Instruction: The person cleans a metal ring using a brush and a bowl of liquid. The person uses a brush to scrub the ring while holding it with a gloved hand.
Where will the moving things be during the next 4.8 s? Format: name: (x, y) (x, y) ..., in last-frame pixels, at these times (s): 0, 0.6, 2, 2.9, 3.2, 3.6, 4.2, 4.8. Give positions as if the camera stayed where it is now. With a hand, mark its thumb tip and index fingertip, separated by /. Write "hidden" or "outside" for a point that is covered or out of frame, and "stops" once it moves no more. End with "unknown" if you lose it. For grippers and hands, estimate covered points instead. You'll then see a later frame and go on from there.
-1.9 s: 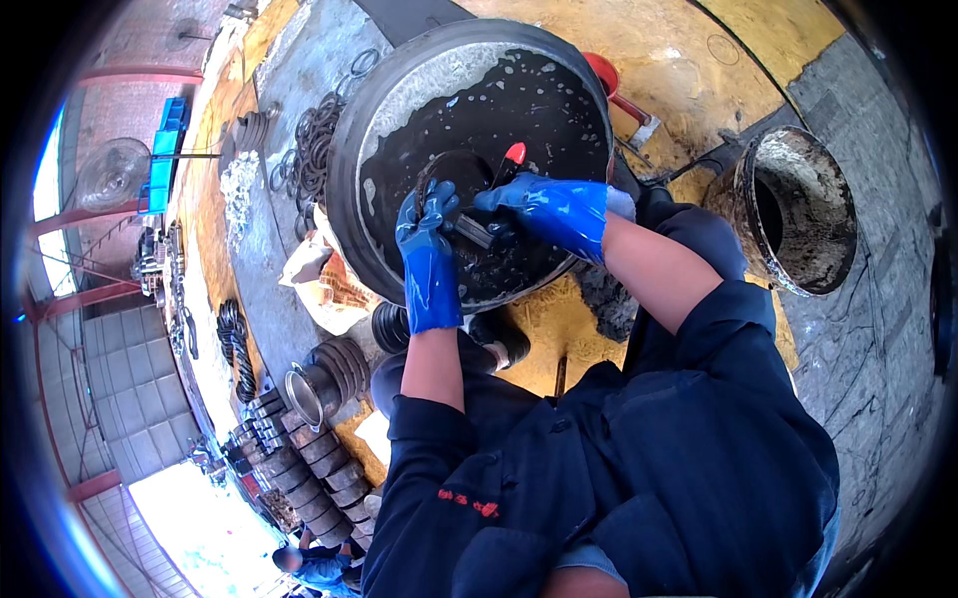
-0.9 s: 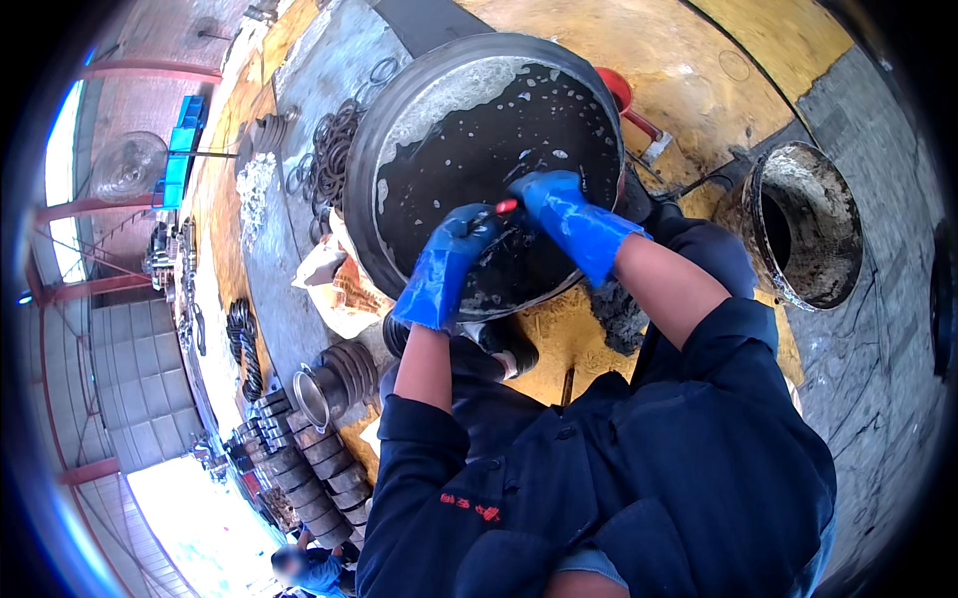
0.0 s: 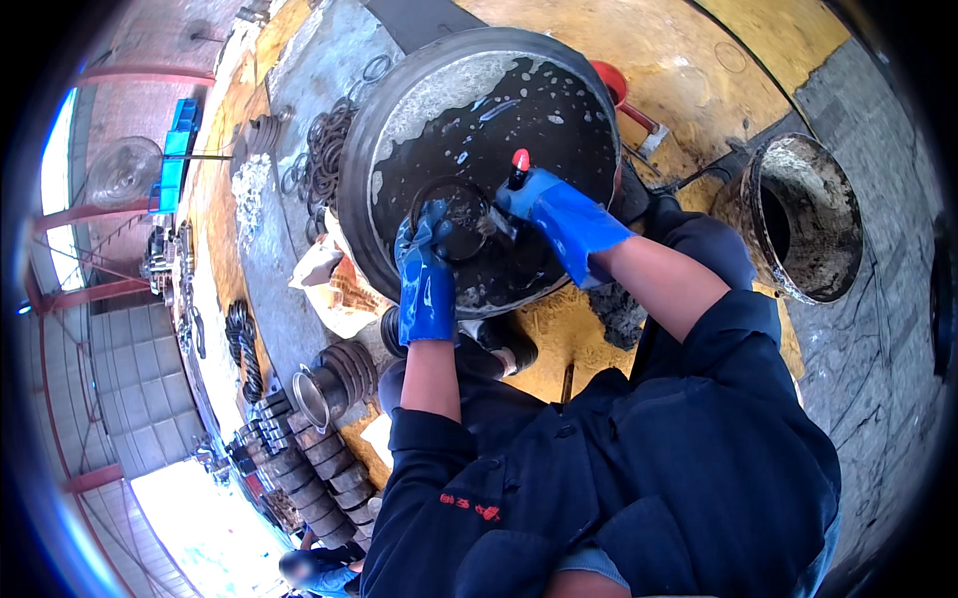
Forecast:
dark metal ring: (451, 220) (460, 227) (470, 217) (496, 218) (483, 224) (502, 261) (491, 250) (470, 245)
brush with red-tipped black handle: (509, 194) (469, 184) (501, 194) (507, 177) (501, 189) (501, 221) (490, 184) (463, 204)
left hand: (427, 217)/(428, 206) (436, 223)/(439, 211) (453, 212)/(450, 198) (483, 228)/(485, 212) (471, 225)/(455, 203) (484, 242)/(494, 234) (475, 247)/(474, 228) (461, 242)/(465, 226)
right hand: (499, 194)/(507, 195) (470, 192)/(461, 177) (495, 210)/(503, 200) (512, 178)/(518, 162) (497, 196)/(506, 190) (495, 235)/(508, 228) (473, 190)/(475, 193) (454, 206)/(450, 202)

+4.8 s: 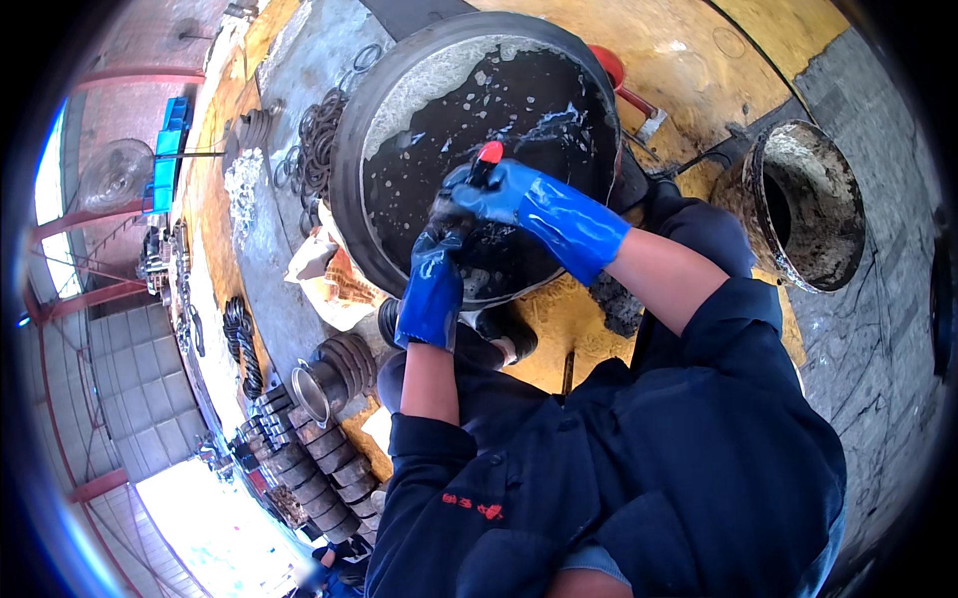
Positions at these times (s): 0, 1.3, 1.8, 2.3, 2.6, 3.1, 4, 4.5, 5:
dark metal ring: (476, 227) (466, 228) (460, 205) (485, 223) (479, 193) (446, 181) (475, 210) (476, 190) (480, 185)
brush with red-tipped black handle: (470, 185) (513, 233) (502, 198) (489, 211) (520, 184) (535, 168) (526, 170) (504, 172) (514, 177)
left hand: (467, 225)/(471, 208) (434, 212)/(445, 201) (430, 206)/(443, 199) (465, 212)/(464, 202) (463, 200)/(462, 189) (412, 210)/(414, 195) (459, 220)/(463, 221) (461, 213)/(466, 209) (461, 211)/(464, 204)
right hand: (460, 187)/(456, 183) (522, 234)/(510, 224) (491, 203)/(496, 199) (509, 204)/(490, 190) (509, 197)/(513, 192) (506, 176)/(520, 175) (525, 183)/(529, 168) (501, 184)/(504, 180) (501, 185)/(510, 173)

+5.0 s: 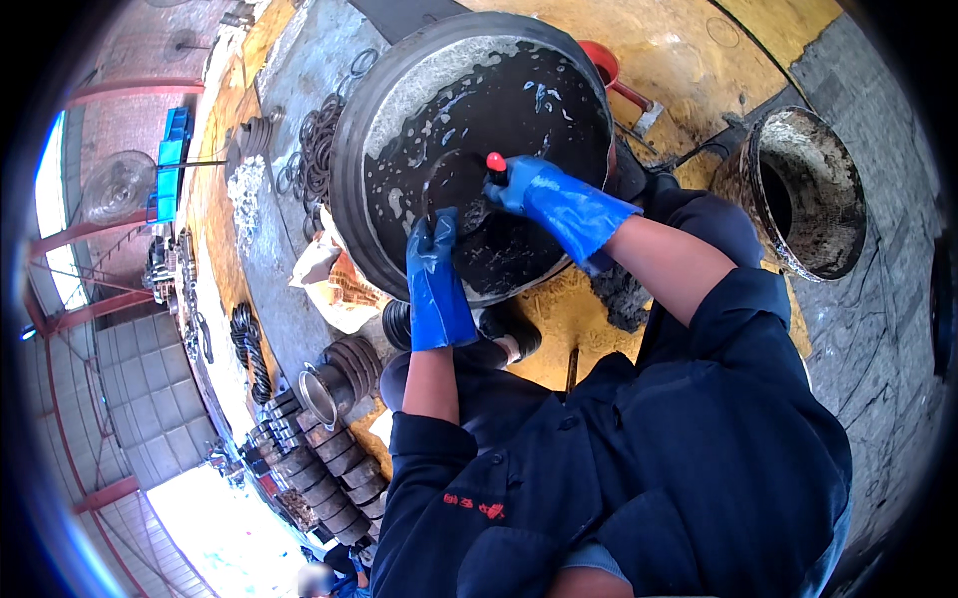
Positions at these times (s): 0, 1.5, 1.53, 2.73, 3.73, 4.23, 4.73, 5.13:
dark metal ring: (461, 193) (406, 201) (412, 195) (429, 204) (480, 201) (502, 200) (463, 218) (465, 219)
brush with red-tipped black handle: (495, 182) (457, 188) (463, 192) (511, 114) (507, 118) (503, 117) (469, 170) (472, 170)
left hand: (445, 220)/(448, 213) (415, 235)/(412, 216) (420, 234)/(416, 215) (391, 219)/(412, 211) (524, 216)/(509, 192) (499, 240)/(490, 211) (436, 229)/(441, 223) (449, 234)/(450, 223)
right hand: (482, 192)/(491, 179) (447, 197)/(436, 191) (449, 207)/(437, 199) (493, 114)/(490, 112) (498, 118)/(496, 116) (489, 118)/(485, 125) (452, 179)/(444, 182) (458, 170)/(460, 167)

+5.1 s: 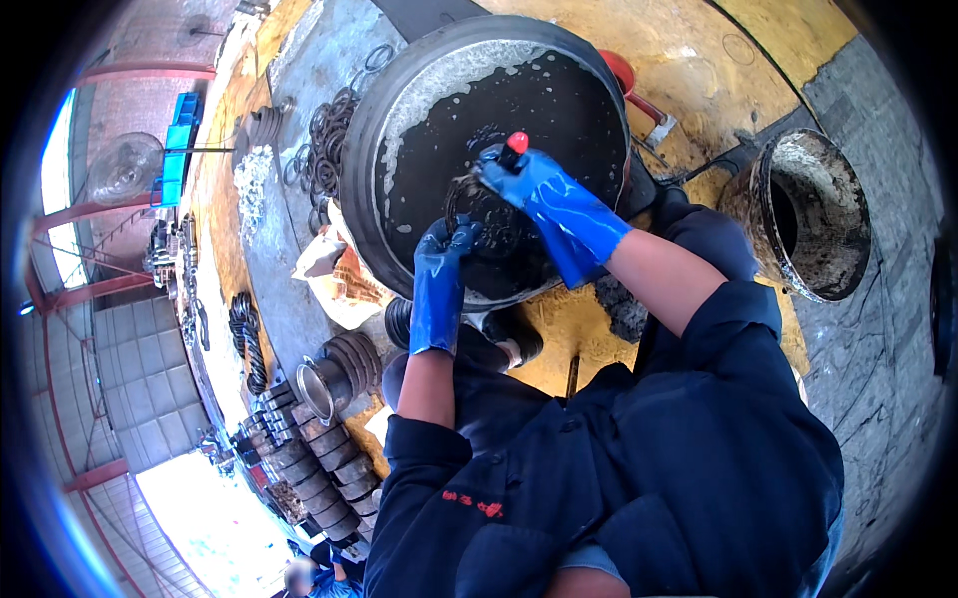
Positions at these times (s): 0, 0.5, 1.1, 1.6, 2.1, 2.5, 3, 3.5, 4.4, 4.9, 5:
dark metal ring: (485, 217) (470, 228) (466, 226) (461, 208) (479, 207) (471, 198) (454, 195) (471, 214) (466, 223) (452, 219) (449, 212)
brush with red-tipped black handle: (495, 169) (465, 209) (502, 174) (521, 182) (505, 193) (506, 198) (517, 180) (523, 161) (496, 174) (501, 179) (507, 195)
left hand: (469, 230)/(469, 220) (462, 237)/(464, 226) (453, 240)/(451, 231) (446, 226)/(440, 213) (462, 226)/(456, 213) (456, 224)/(450, 212) (442, 224)/(436, 212) (445, 216)/(445, 206) (441, 218)/(442, 212) (425, 213)/(424, 205) (421, 209)/(420, 199)
right hand: (482, 167)/(483, 164) (453, 220)/(442, 211) (486, 185)/(485, 177) (508, 191)/(507, 186) (495, 197)/(485, 179) (503, 203)/(499, 216) (500, 202)/(515, 201) (508, 166)/(515, 159) (491, 182)/(484, 168) (491, 192)/(495, 187) (496, 198)/(500, 195)

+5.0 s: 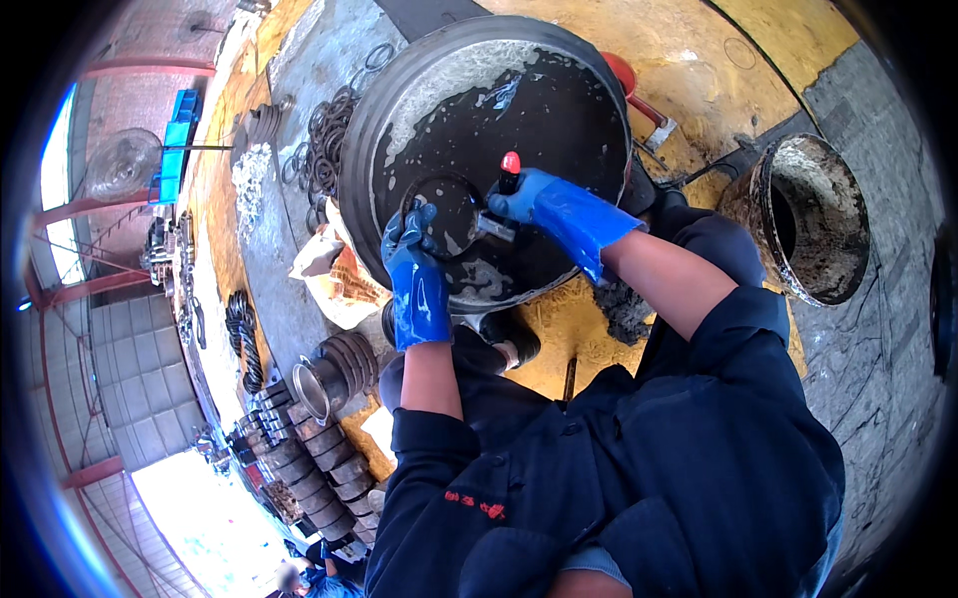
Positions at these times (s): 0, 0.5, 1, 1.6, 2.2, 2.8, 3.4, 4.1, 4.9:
dark metal ring: (443, 217) (448, 220) (448, 207) (445, 199) (482, 225) (454, 222) (451, 226) (446, 207) (463, 220)
brush with red-tipped black handle: (501, 199) (517, 178) (508, 183) (509, 194) (539, 174) (505, 174) (499, 175) (500, 216) (492, 196)
left hand: (414, 213)/(414, 204) (418, 214)/(419, 206) (417, 205)/(420, 197) (401, 219)/(407, 201) (478, 213)/(482, 202) (433, 214)/(436, 203) (429, 222)/(426, 209) (423, 211)/(418, 196) (440, 212)/(440, 198)
right hand: (490, 202)/(494, 199) (508, 188)/(512, 176) (491, 186)/(496, 182) (487, 205)/(491, 203) (536, 182)/(534, 168) (494, 180)/(494, 177) (480, 186)/(479, 174) (490, 208)/(496, 209) (495, 201)/(478, 185)

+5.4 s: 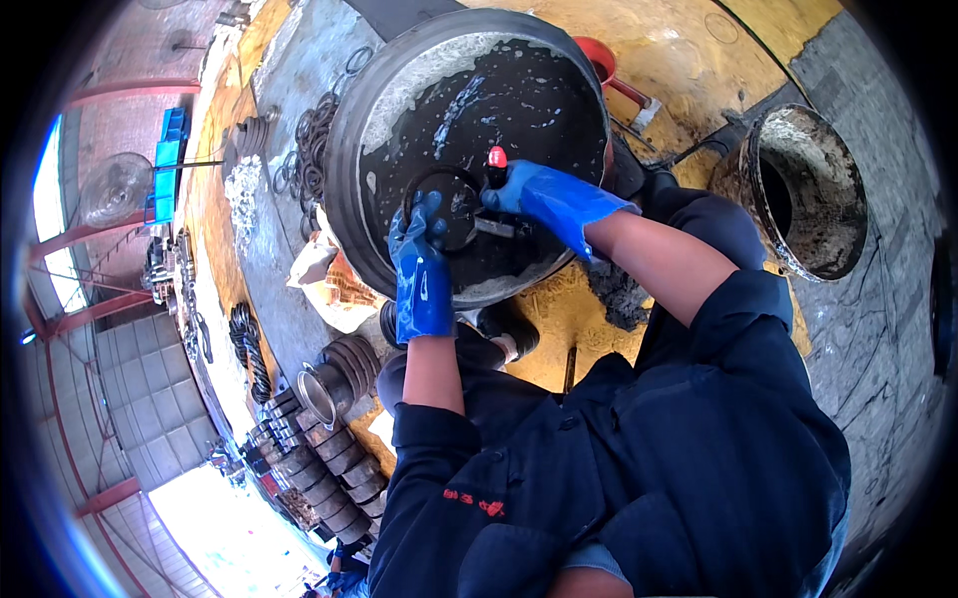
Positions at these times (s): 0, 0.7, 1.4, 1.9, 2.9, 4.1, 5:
dark metal ring: (445, 209) (489, 224) (488, 242) (479, 224) (476, 240) (452, 226) (438, 213)
brush with red-tipped black handle: (495, 194) (504, 167) (479, 166) (516, 158) (480, 193) (515, 159) (493, 176)
left hand: (421, 208)/(420, 197) (478, 220)/(472, 196) (477, 246)/(484, 228) (467, 235)/(465, 218) (445, 220)/(466, 218) (426, 227)/(432, 220) (424, 224)/(420, 215)
right hand: (484, 199)/(487, 193) (498, 177)/(504, 169) (462, 170)/(461, 181) (500, 167)/(516, 162) (467, 190)/(462, 210) (502, 158)/(507, 151) (481, 180)/(487, 189)

